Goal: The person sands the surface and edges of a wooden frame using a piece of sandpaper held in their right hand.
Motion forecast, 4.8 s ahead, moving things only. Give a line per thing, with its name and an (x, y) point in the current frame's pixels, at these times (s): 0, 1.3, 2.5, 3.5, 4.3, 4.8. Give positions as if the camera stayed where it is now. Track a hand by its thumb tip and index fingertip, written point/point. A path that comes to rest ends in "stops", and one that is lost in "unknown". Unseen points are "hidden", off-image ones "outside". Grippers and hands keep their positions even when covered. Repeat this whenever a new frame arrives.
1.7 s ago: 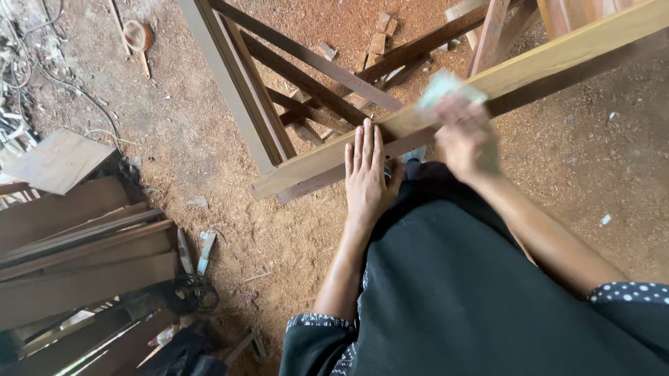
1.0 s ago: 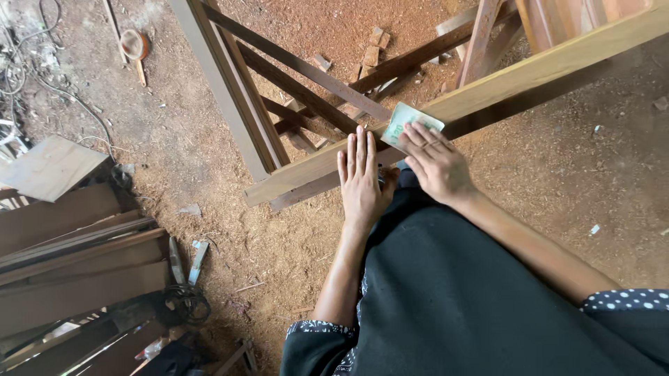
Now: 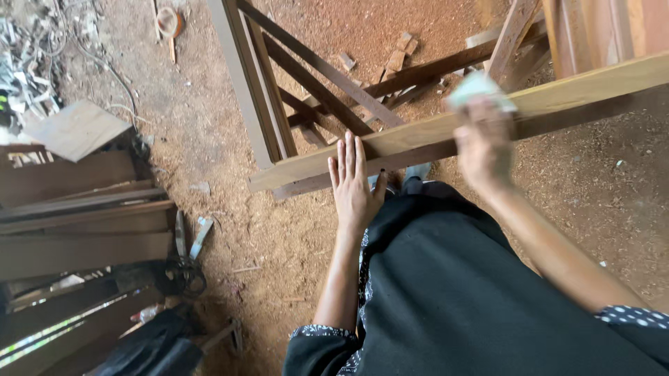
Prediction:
pale green sandpaper piece: (480, 95) (353, 151) (409, 137) (342, 148) (354, 135) (332, 138)
left hand: (384, 170)/(353, 136) (342, 191)/(323, 150) (345, 191)/(324, 151) (299, 199)/(267, 163) (276, 203)/(263, 163) (280, 198)/(269, 155)
right hand: (461, 127)/(457, 105) (353, 175)/(352, 160) (397, 161)/(399, 145) (338, 173)/(336, 159) (336, 158)/(334, 133) (319, 161)/(317, 143)

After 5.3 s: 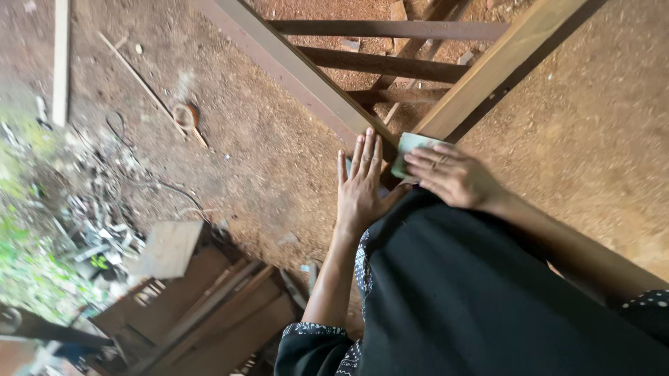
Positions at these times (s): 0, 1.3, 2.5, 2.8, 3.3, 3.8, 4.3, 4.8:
pale green sandpaper piece: (419, 155) (410, 134) (373, 133) (345, 117) (381, 139) (301, 70) (290, 58) (309, 78)
left hand: (410, 186)/(375, 136) (359, 168)/(350, 106) (284, 129)/(309, 77) (285, 121)/(300, 66) (289, 111)/(296, 59) (252, 82)/(258, 29) (229, 63)/(245, 14) (235, 73)/(246, 18)
right hand: (421, 180)/(408, 167) (396, 164)/(403, 148) (351, 139)/(365, 132) (321, 137)/(333, 129) (353, 143)/(371, 130) (294, 97)/(307, 79) (274, 73)/(285, 57) (290, 93)/(308, 84)

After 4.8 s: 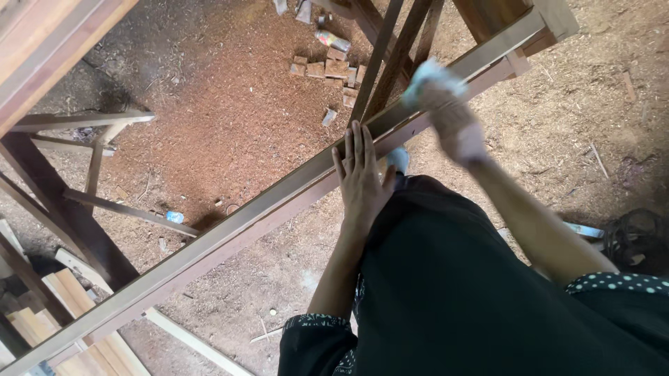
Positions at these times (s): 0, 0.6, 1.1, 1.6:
pale green sandpaper piece: (433, 84) (481, 44) (395, 97) (411, 86)
left hand: (397, 163)/(363, 127) (394, 162)/(363, 125) (395, 161)/(362, 123) (375, 167)/(339, 138)
right hand: (439, 108)/(437, 87) (467, 66)/(458, 45) (395, 132)/(388, 111) (415, 124)/(406, 106)

